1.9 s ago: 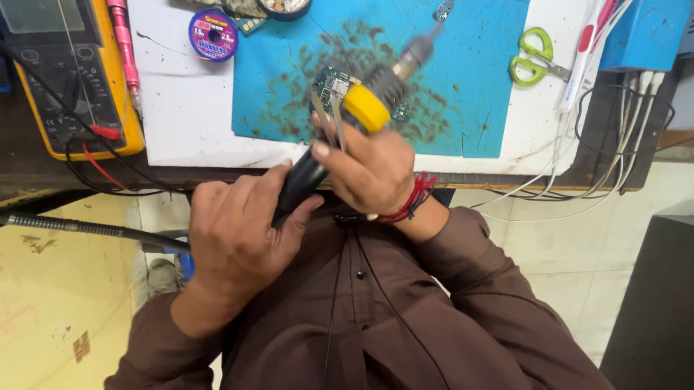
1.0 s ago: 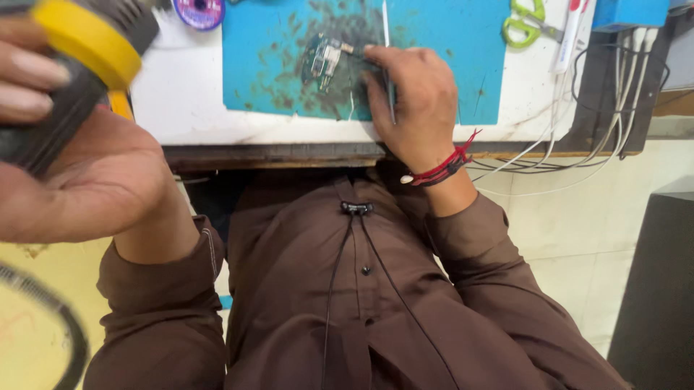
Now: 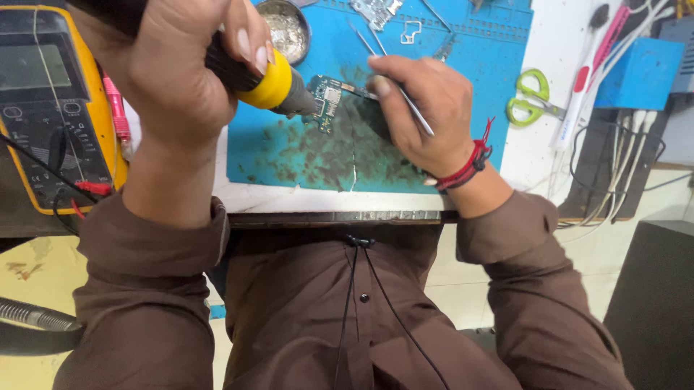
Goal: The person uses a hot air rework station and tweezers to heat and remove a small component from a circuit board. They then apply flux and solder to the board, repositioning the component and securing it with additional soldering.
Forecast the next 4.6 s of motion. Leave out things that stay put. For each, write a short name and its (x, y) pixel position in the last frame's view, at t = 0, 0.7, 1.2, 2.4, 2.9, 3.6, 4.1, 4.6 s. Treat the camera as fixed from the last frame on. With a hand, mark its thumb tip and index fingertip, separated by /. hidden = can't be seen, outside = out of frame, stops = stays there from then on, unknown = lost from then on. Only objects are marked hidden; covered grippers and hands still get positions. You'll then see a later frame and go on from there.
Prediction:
metal tweezers: (399, 87) (403, 105) (397, 110) (392, 112) stops
left hand: outside/(223, 28) outside/(228, 13) outside/(241, 29) outside/(245, 32) outside/(245, 30) outside/(251, 31) outside/(246, 29) outside/(244, 31)
right hand: (378, 79)/(374, 60) (374, 103)/(384, 93) (369, 110)/(378, 100) (365, 111)/(372, 102) stops

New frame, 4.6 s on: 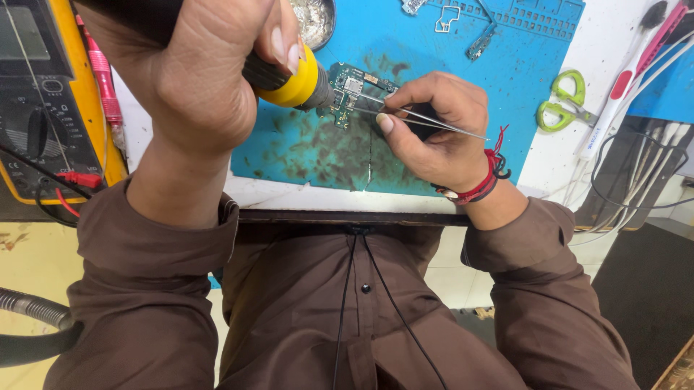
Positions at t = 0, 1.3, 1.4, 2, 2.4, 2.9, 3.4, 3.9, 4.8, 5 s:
left hand: outside/(270, 31) outside/(264, 29) outside/(264, 28) outside/(260, 17) outside/(264, 25) outside/(268, 23) outside/(255, 16) outside/(263, 22) outside/(254, 17) outside/(264, 29)

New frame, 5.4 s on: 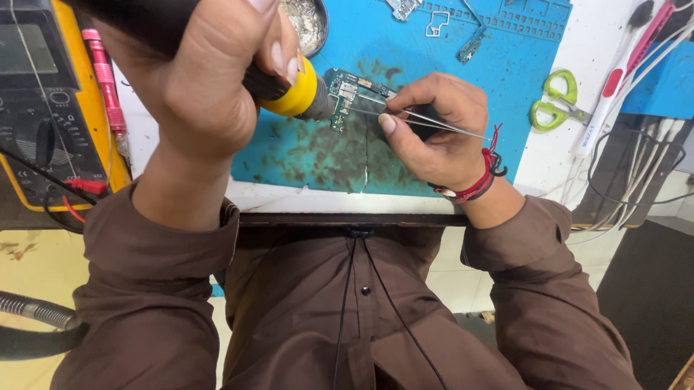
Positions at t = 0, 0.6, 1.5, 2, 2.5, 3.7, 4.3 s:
left hand: outside/(255, 36) outside/(252, 36) outside/(248, 22) outside/(233, 17) outside/(250, 34) outside/(242, 23) outside
right hand: (388, 114)/(397, 107) (390, 112)/(400, 105) (394, 112)/(405, 104) (395, 113)/(403, 106) (395, 112)/(403, 105) (397, 106)/(407, 98) (388, 99)/(400, 92)

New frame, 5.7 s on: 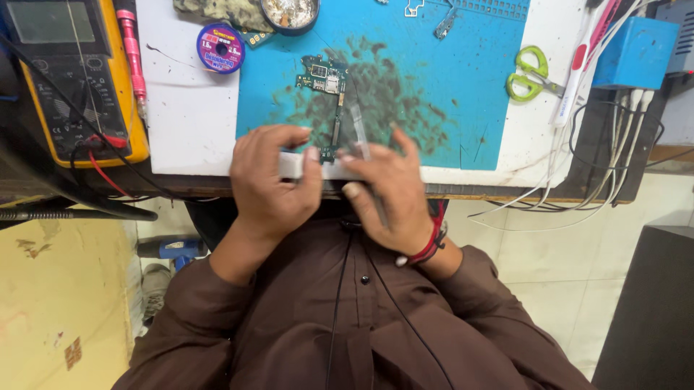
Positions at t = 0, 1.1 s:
metal tweezers: (363, 146) (461, 136)
green circuit board: (329, 87) (348, 113)
left hand: (316, 150)/(305, 132) (334, 135)/(329, 116)
right hand: (353, 180)/(354, 155) (437, 115)/(442, 100)

